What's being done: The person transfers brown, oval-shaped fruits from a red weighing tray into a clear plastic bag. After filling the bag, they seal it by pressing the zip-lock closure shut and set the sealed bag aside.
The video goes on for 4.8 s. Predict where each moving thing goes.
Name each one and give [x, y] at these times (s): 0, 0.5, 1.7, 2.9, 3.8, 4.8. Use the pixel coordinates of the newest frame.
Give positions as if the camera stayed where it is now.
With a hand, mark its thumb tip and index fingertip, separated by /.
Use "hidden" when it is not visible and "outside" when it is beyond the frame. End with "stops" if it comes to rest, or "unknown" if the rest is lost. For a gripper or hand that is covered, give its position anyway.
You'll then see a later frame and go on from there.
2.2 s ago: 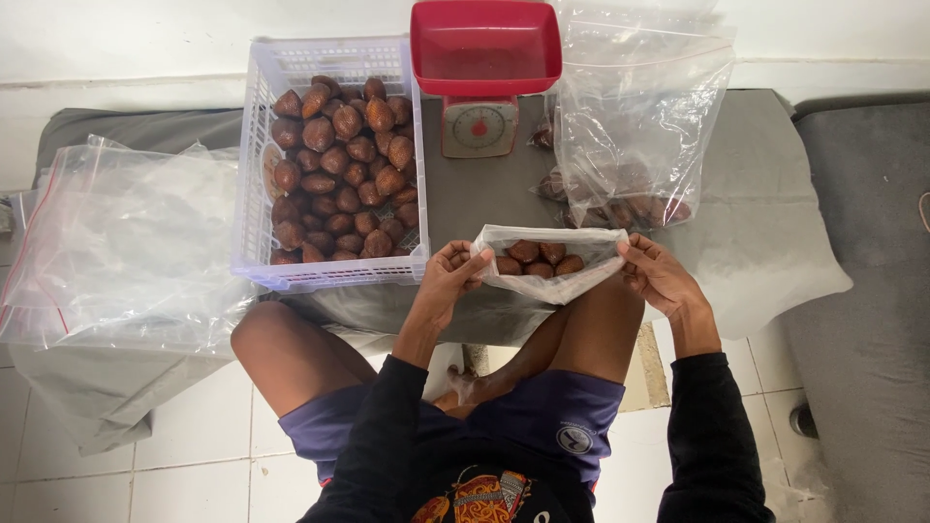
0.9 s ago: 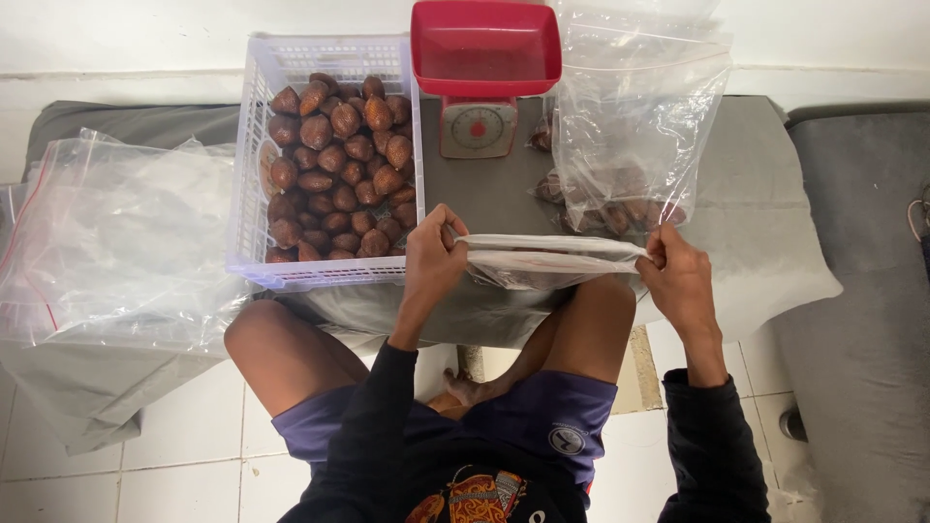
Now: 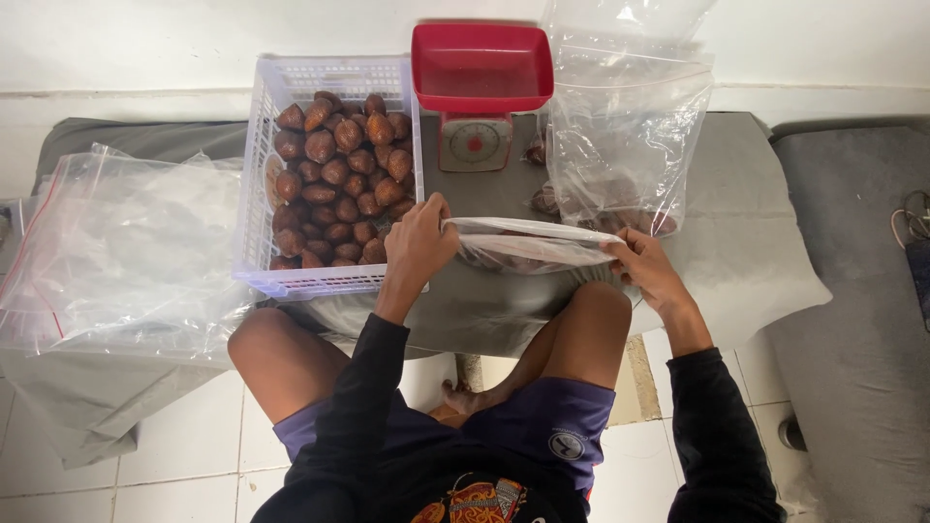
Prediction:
left hand: [449, 231]/[444, 222] [460, 213]/[463, 216] [472, 244]/[463, 229] [455, 228]/[452, 217] [467, 216]/[478, 230] [465, 238]/[459, 229]
right hand: [603, 247]/[608, 254] [624, 240]/[616, 243] [608, 255]/[624, 259] [623, 251]/[627, 252] [640, 242]/[633, 245] [615, 258]/[631, 262]

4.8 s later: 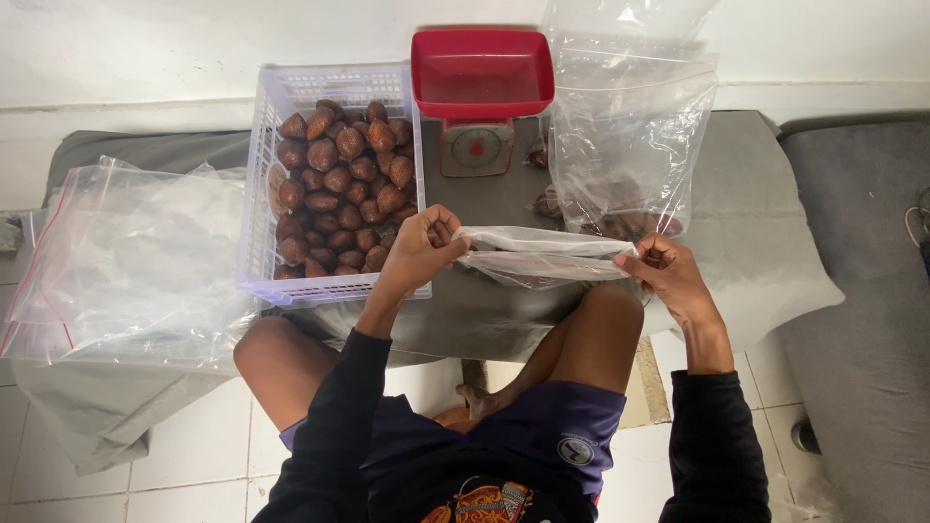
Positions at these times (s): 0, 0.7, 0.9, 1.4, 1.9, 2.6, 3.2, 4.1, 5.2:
left hand: [466, 244]/[460, 235] [462, 233]/[463, 221] [458, 221]/[459, 209] [451, 211]/[450, 198] [470, 212]/[462, 214] [466, 207]/[469, 215] [470, 215]/[467, 215] [456, 217]/[460, 206] [472, 215]/[473, 209]
right hand: [618, 261]/[635, 265] [653, 248]/[661, 248] [658, 246]/[662, 224] [643, 241]/[639, 233] [632, 252]/[628, 236] [651, 253]/[637, 242] [655, 250]/[655, 246] [664, 258]/[676, 266] [648, 232]/[649, 231]

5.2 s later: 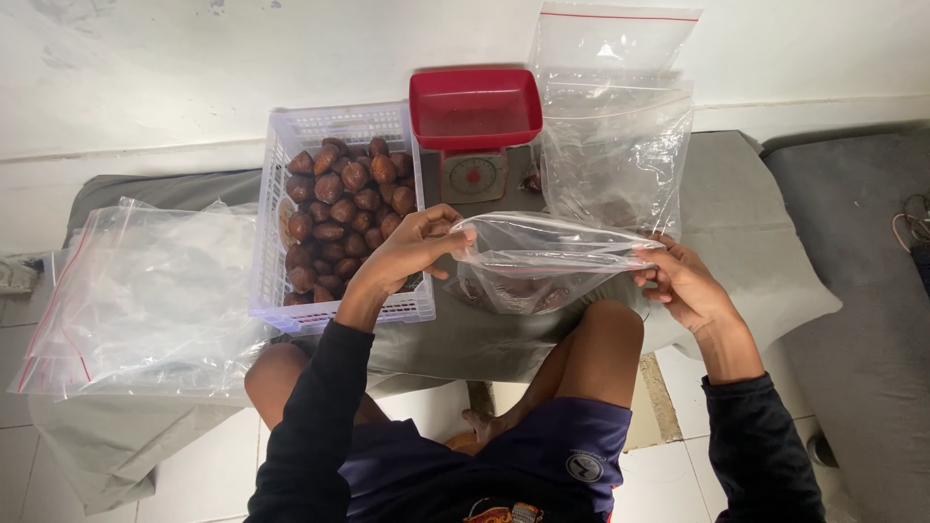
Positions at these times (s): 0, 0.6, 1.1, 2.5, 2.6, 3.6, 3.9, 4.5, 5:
clear zip-lock bag with brown fruits: [543, 264] [540, 266] [540, 266] [541, 253] [542, 253] [539, 253] [542, 249] [529, 281] [527, 288]
left hand: [469, 238]/[471, 233] [440, 244]/[456, 235] [455, 242]/[453, 242] [451, 202]/[456, 192] [455, 203]/[464, 190] [465, 234]/[472, 205] [460, 220]/[474, 220] [487, 249]/[491, 242] [475, 261]/[479, 255]
right hand: [636, 248]/[638, 247] [654, 249]/[646, 258] [647, 250]/[642, 250] [667, 241]/[670, 236] [671, 233]/[671, 237] [672, 222]/[675, 220] [682, 200]/[680, 209] [501, 247]/[496, 235] [496, 260]/[488, 252]

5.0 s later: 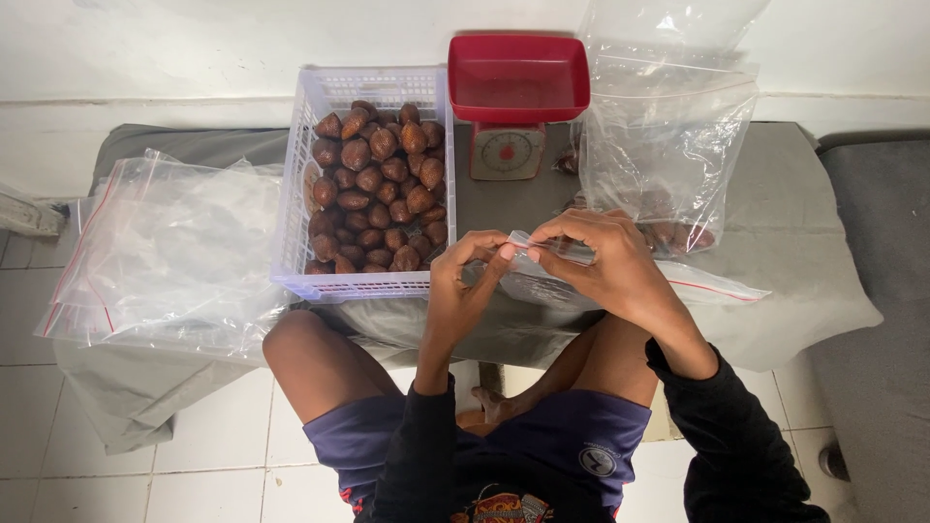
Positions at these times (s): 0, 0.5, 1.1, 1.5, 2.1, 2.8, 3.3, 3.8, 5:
right hand: [534, 251]/[526, 241] [526, 252]/[521, 247] [523, 253]/[516, 250] [521, 256]/[519, 251] [524, 255]/[522, 257] [527, 256]/[527, 259] [524, 256]/[524, 258] [521, 262]/[531, 261] [537, 264]/[548, 268]

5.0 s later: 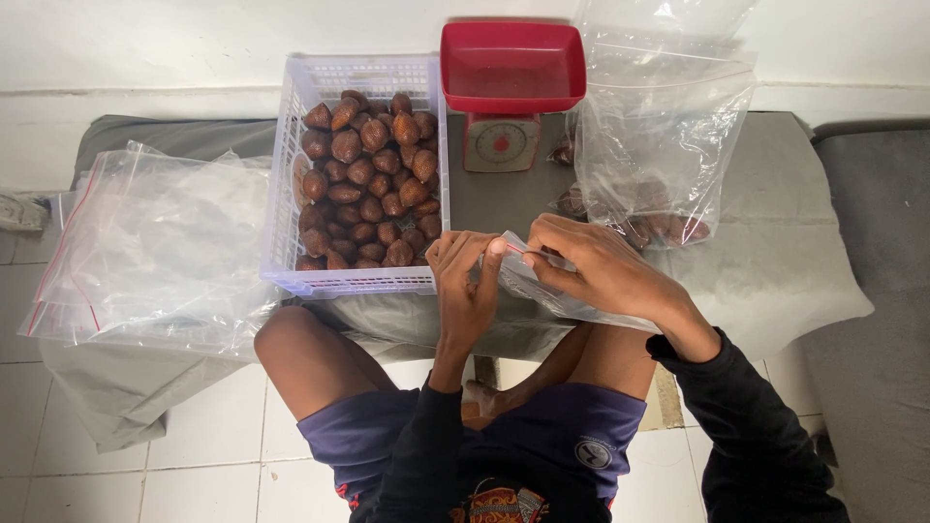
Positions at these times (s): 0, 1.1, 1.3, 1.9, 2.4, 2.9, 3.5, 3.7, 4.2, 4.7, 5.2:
clear zip-lock bag with brown fruits: [555, 289] [556, 287] [556, 288] [552, 287] [549, 284] [546, 280] [542, 276] [542, 274] [543, 271] [544, 265] [545, 254]
left hand: [495, 241]/[512, 244] [508, 238]/[522, 240] [505, 238]/[520, 238] [503, 239]/[517, 239] [496, 236]/[510, 236] [489, 233]/[506, 236] [482, 227]/[500, 231] [480, 226]/[496, 230] [473, 224]/[489, 230] [465, 209]/[482, 216] [463, 189]/[478, 193]
right hand: [534, 262]/[544, 266] [542, 263]/[551, 264] [541, 265]/[552, 266] [548, 270]/[557, 272] [551, 272]/[562, 275] [558, 275]/[568, 278] [569, 279]/[579, 280] [573, 281]/[582, 283] [587, 286]/[595, 289] [607, 290]/[614, 292] [636, 291]/[643, 291]

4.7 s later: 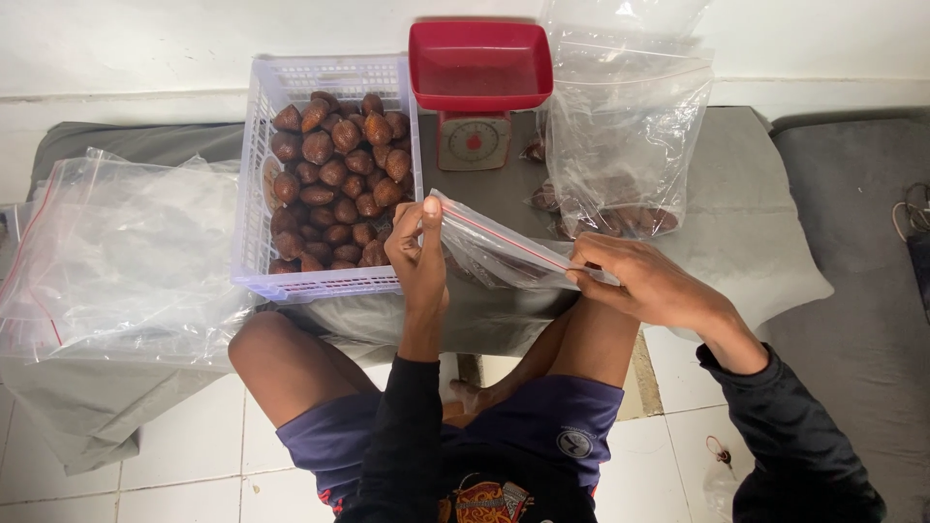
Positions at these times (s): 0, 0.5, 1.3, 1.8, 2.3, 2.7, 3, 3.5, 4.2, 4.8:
clear zip-lock bag with brown fruits: [514, 256] [516, 246] [521, 241] [525, 240] [527, 237] [538, 241] [544, 244] [533, 263] [536, 272] [540, 271]
left hand: [435, 204]/[453, 210] [432, 183]/[448, 188] [415, 171]/[437, 192] [415, 166]/[436, 185] [417, 163]/[429, 202] [432, 191]/[444, 195] [440, 199]/[447, 200] [468, 211]/[471, 209] [480, 214]/[481, 214] [483, 206]/[487, 209]
right hand: [576, 278]/[583, 280] [604, 279]/[611, 278] [632, 286]/[640, 292] [647, 285]/[648, 290] [660, 277]/[660, 280] [680, 252]/[669, 250] [674, 231]/[668, 208] [500, 224]/[487, 202] [491, 219]/[491, 223] [496, 214]/[499, 223]

